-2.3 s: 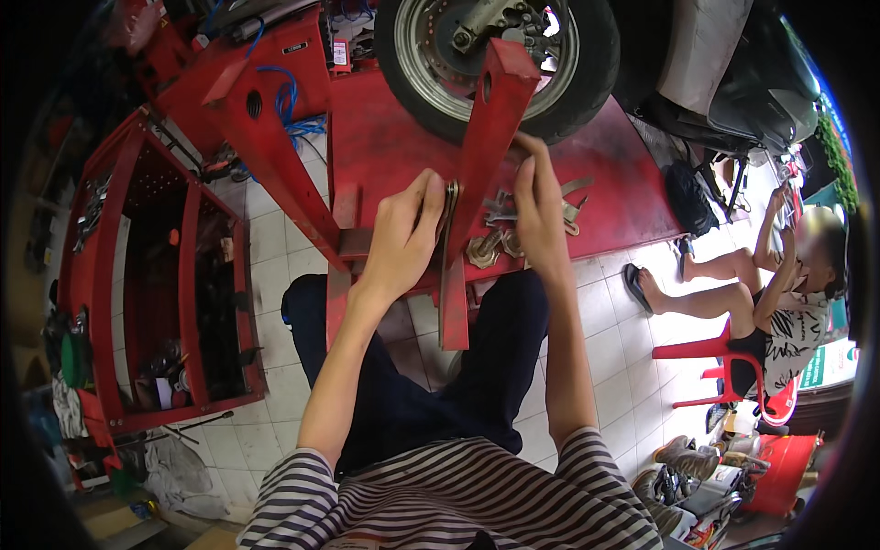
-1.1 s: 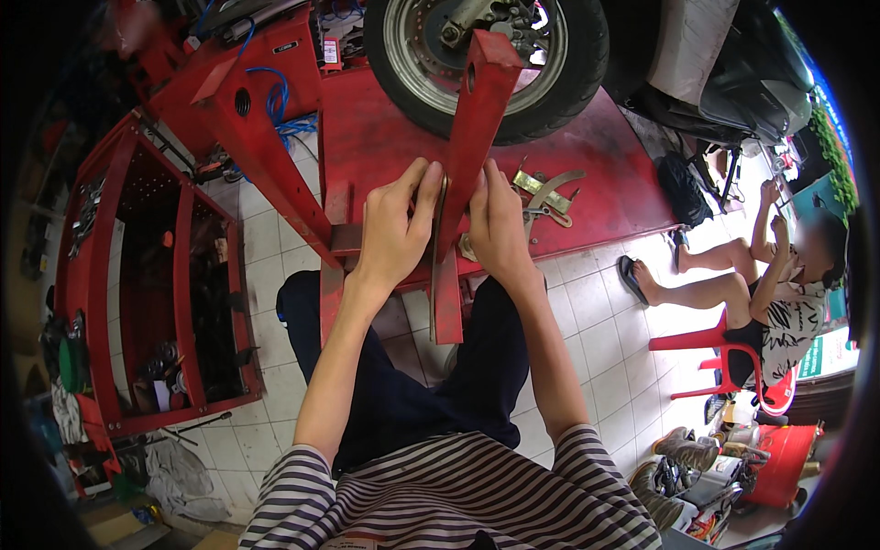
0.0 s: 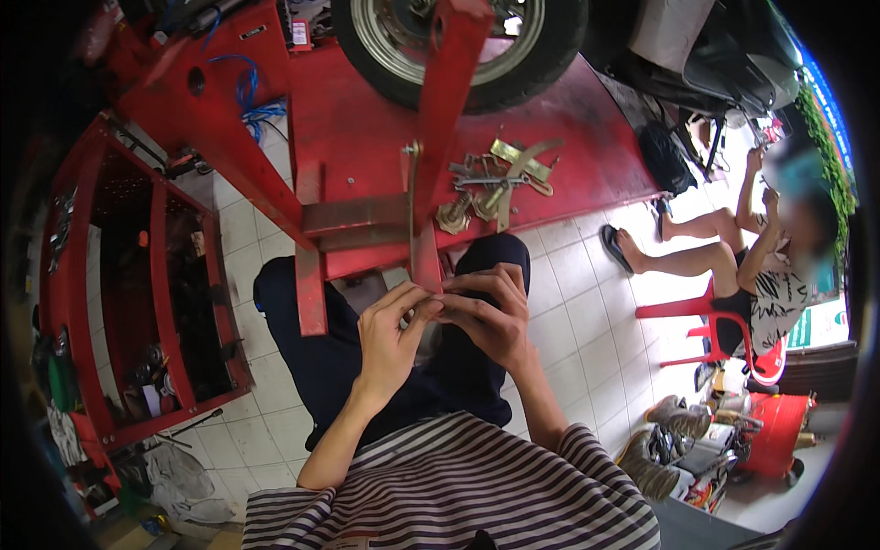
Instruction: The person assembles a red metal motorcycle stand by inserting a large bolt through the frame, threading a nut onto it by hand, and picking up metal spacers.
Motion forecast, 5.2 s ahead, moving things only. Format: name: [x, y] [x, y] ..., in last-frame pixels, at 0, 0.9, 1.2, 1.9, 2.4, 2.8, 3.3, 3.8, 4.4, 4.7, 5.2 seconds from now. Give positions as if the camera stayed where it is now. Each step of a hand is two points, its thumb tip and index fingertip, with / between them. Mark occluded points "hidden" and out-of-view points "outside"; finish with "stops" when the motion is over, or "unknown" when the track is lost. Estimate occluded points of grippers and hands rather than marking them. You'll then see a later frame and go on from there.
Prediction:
long curved metal bar: [411, 213] [411, 213] [411, 213] [411, 213] [411, 213] [411, 213] [400, 219] [404, 223] [397, 262] [392, 267] [385, 274]
left hand: [439, 300]/[434, 296] [396, 179]/[384, 144] [406, 160]/[403, 142] [383, 209]/[376, 186] [431, 350]/[422, 325] [410, 296]/[399, 284] [418, 244]/[403, 247] [416, 250]/[404, 243] [409, 187]/[404, 192] [411, 172]/[407, 177] [407, 172]/[398, 175]
right hand: [441, 316]/[442, 294] [507, 198]/[520, 187] [479, 215]/[495, 207] [466, 230]/[482, 223] [447, 338]/[438, 329] [519, 214]/[526, 197] [529, 257]/[547, 245] [475, 136]/[464, 140] [452, 136]/[447, 147] stops

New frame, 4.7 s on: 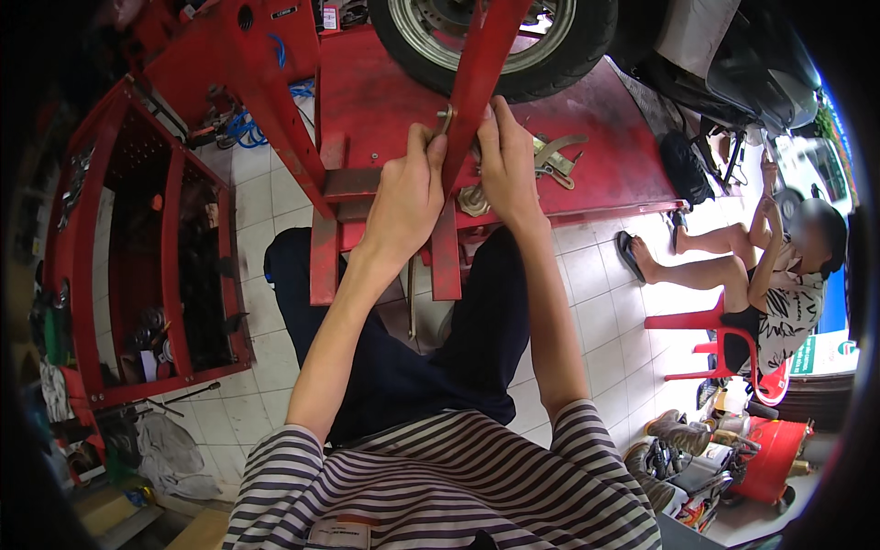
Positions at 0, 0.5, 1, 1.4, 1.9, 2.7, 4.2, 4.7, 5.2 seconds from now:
long curved metal bar: [417, 227] [409, 235] [413, 243] [393, 214] [411, 294] [545, 294] [547, 167] stops
thin silver bolt: [443, 114] [445, 113] [488, 114] [493, 116] [522, 150] hidden hidden hidden hidden
left hand: [440, 141]/[435, 147] [436, 141]/[426, 145] [437, 144]/[427, 147] [390, 148]/[393, 157] [388, 243]/[402, 237] [551, 285]/[561, 242] [286, 295]/[264, 281] [302, 175]/[328, 129] [316, 183]/[335, 150]
right hand: [481, 109]/[476, 121] [479, 110]/[477, 118] [480, 113]/[480, 119] [506, 116]/[503, 120] [521, 158]/[528, 155] [469, 341]/[469, 315] [509, 255]/[536, 239] [419, 122]/[444, 95] [446, 124]/[437, 118]

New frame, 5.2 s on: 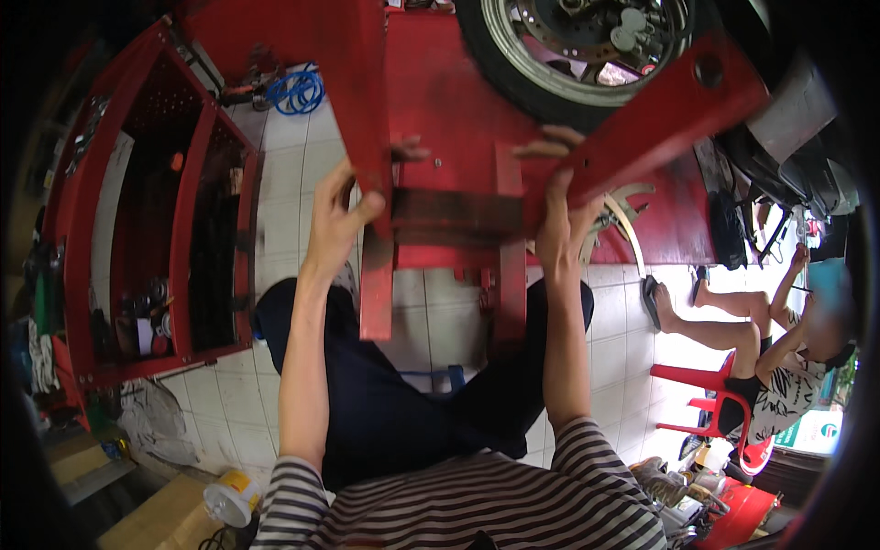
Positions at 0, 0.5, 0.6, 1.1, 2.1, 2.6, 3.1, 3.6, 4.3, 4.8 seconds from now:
red metal stand frame: [454, 216] [460, 211] [463, 212] [465, 208] [471, 217] [493, 226] [476, 227] [469, 223] [468, 223] [477, 223]
left hand: [382, 201]/[403, 155] [415, 175]/[414, 149] [422, 178]/[419, 154] [442, 156]/[405, 80] [459, 116]/[398, 77] [416, 125]/[369, 89] [456, 127]/[388, 79] [438, 78]/[419, 77] [380, 66]/[400, 71] [367, 68]/[395, 71]
right hand: [551, 163]/[534, 148] [551, 146]/[534, 146] [552, 148]/[537, 147] [565, 155]/[639, 111] [795, 207]/[728, 89] [803, 232]/[736, 101] [804, 237]/[746, 100] [796, 168]/[722, 57] [810, 212]/[734, 69] [810, 200]/[731, 55]

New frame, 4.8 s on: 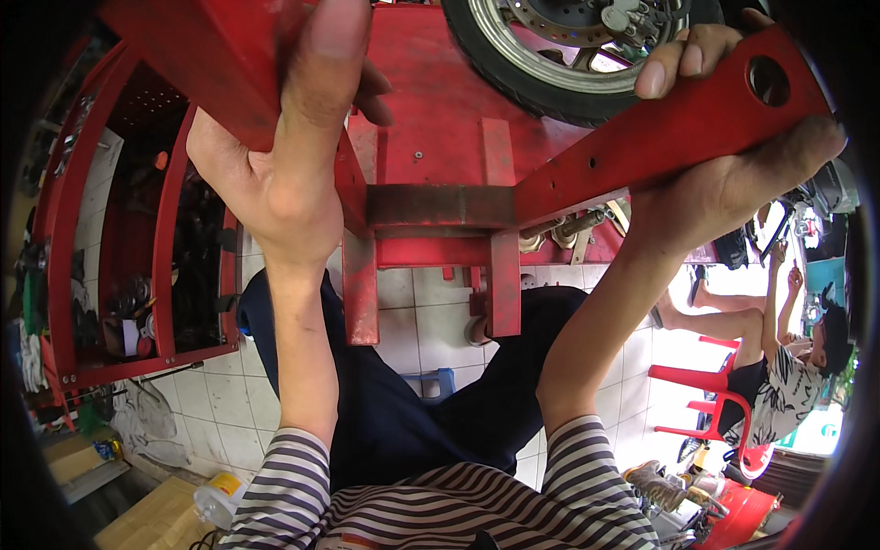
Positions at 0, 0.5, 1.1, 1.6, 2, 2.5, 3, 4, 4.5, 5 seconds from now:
red metal stand frame: [440, 208] [448, 204] [454, 210] [455, 225] [439, 224] [410, 280] [410, 280] [392, 220] [404, 236] [423, 238]
large threaded bolt with disc head: [533, 236] [533, 236] [533, 236] [533, 236] [578, 233] [661, 383] [84, 117] outside outside [152, 1]
left hand: [289, 24]/[341, 36] outside/[356, 25] outside outside/[371, 15] outside [313, 104]/[194, 45] [73, 215]/[163, 115] unknown

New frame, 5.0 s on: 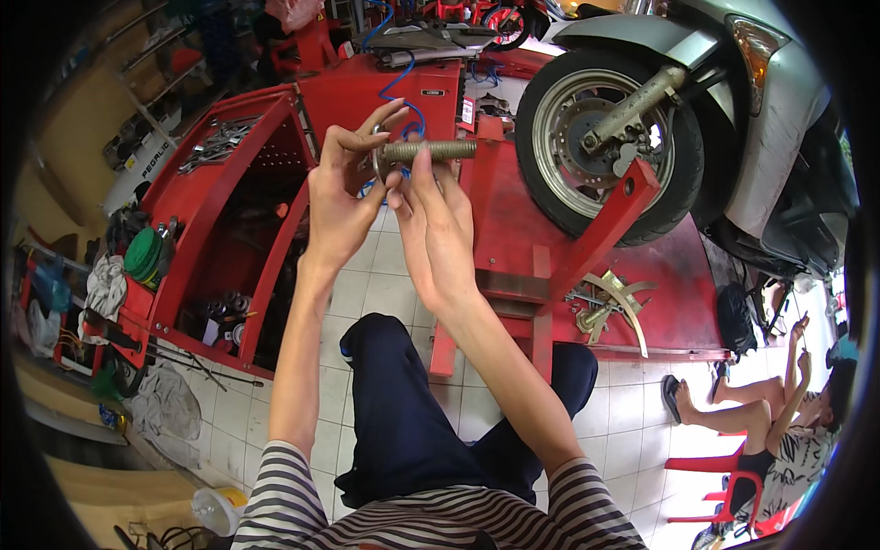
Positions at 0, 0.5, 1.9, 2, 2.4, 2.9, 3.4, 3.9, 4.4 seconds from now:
left hand: [394, 166]/[380, 137] [363, 119]/[386, 125] [364, 132]/[376, 102] [349, 127]/[386, 129] [378, 136]/[386, 109] [390, 175]/[388, 94] [382, 147]/[389, 112] [362, 129]/[383, 123] [381, 139]/[401, 123]
right hand: [434, 153]/[410, 147] [443, 129]/[416, 115] [432, 156]/[469, 127] [431, 156]/[467, 128] [429, 159]/[465, 120] [432, 151]/[460, 124] [434, 153]/[459, 131] [431, 145]/[471, 117] [435, 147]/[472, 125]

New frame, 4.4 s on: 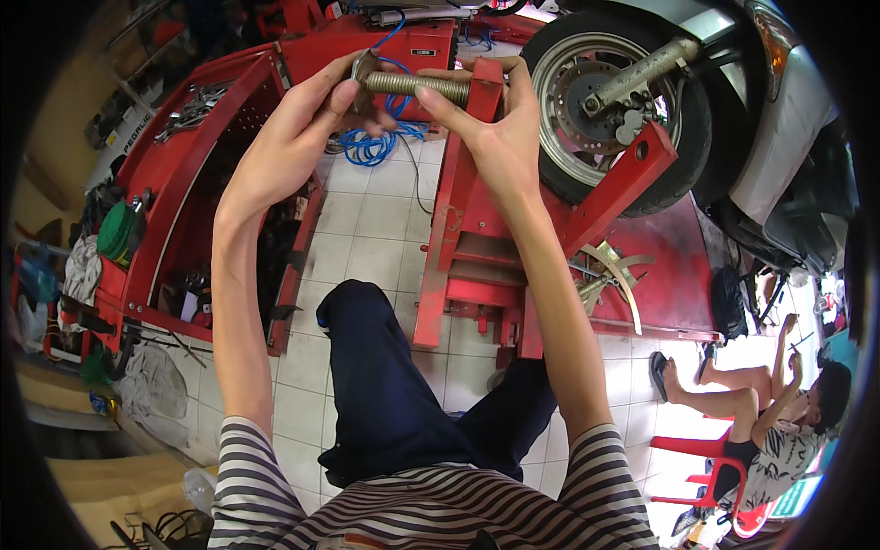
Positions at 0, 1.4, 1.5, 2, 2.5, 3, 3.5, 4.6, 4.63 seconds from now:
red metal stand frame: [488, 254] [492, 250] [495, 248] [521, 251] [532, 253] [539, 253] [535, 246] [520, 249] [519, 248]
large threaded bolt with disc head: [407, 87] [402, 89] [400, 88] [393, 89] [399, 86] [379, 90] [397, 93] [404, 90] [406, 89]
left hand: [357, 84]/[382, 69] [363, 92]/[379, 57] [370, 99]/[379, 47] [331, 61]/[372, 97] [343, 58]/[368, 44] [302, 30]/[334, 24] [346, 43]/[385, 73] [362, 90]/[374, 39] [359, 90]/[373, 32]
right hand: [420, 93]/[465, 72] [416, 93]/[464, 47] [416, 93]/[466, 47] [418, 93]/[473, 65] [411, 100]/[455, 52] [408, 95]/[435, 75] [414, 99]/[439, 79] [411, 102]/[441, 65] [410, 104]/[437, 67]

